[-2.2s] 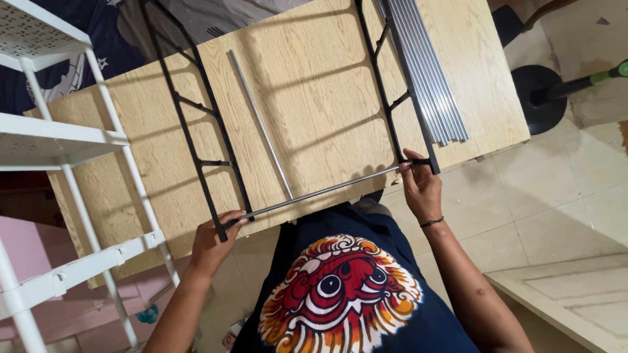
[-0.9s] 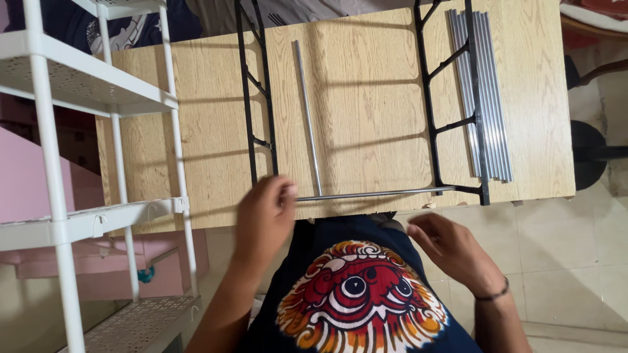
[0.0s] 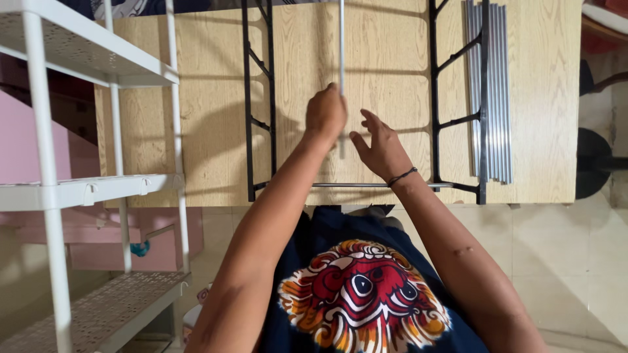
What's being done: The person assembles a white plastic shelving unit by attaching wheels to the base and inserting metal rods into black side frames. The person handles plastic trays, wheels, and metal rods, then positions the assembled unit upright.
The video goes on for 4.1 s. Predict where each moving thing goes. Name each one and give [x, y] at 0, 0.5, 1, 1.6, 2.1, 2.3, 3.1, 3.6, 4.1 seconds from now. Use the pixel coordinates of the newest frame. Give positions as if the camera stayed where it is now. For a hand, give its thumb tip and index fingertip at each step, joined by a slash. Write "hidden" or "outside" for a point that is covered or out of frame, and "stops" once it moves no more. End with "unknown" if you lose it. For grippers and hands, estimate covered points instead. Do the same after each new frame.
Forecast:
black side frame: [259, 75] [259, 75] [242, 76] [241, 76] [245, 76] [242, 75] [235, 75] [236, 73] [239, 71]
silver metal rod: [341, 71] [349, 118] [336, 146] [333, 144] [345, 138] [344, 135] stops
left hand: [341, 95]/[339, 98] [226, 143]/[233, 141] [250, 137]/[244, 129] [244, 131]/[246, 126] [250, 132]/[250, 131] [247, 131]/[246, 125] [303, 139]/[320, 127] stops
right hand: [352, 133]/[363, 109] [418, 177]/[418, 164] [390, 160]/[389, 153] [381, 154]/[378, 148] [381, 143]/[378, 138] [382, 140]/[380, 138] [402, 146]/[411, 130] [423, 134]/[466, 113] [428, 132]/[450, 120]

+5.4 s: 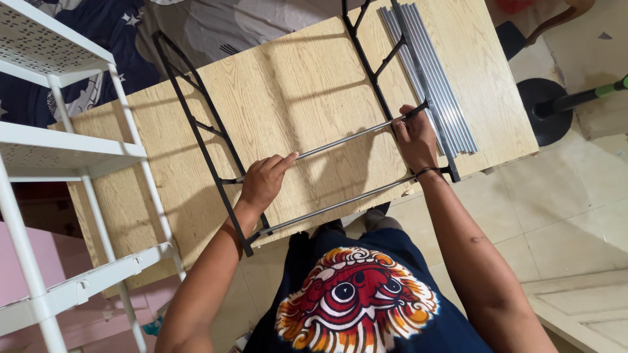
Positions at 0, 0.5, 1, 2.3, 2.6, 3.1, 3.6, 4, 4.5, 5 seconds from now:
black side frame: [206, 132] [211, 135] [213, 134] [217, 162] [219, 154] [221, 144] [219, 137] [219, 128] stops
black side frame: [394, 65] [393, 67] [390, 70] [388, 76] [389, 76] [393, 79] [392, 75] [396, 67] stops
silver metal rod: [339, 204] [339, 204] [339, 204] [351, 222] [350, 219] [348, 218] [345, 212] [348, 207] stops
silver metal rod: [320, 149] [324, 150] [328, 148] [322, 165] [320, 163] [326, 158] [329, 152] [331, 143] stops
left hand: [285, 167]/[296, 154] [288, 169]/[299, 154] [289, 171]/[300, 155] [279, 221]/[276, 211] [249, 203]/[240, 188] [253, 192]/[251, 187] [251, 190]/[249, 185] [234, 196]/[227, 180] [284, 179]/[279, 167] [442, 87]/[443, 89]
right hand: [396, 120]/[404, 109] [400, 114]/[401, 110] [397, 120]/[408, 110] [399, 129]/[405, 121] [401, 128]/[406, 124] [407, 127]/[407, 129] [405, 125]/[405, 125] [383, 155]/[410, 132] [474, 152]/[462, 152] [465, 121]/[471, 111]

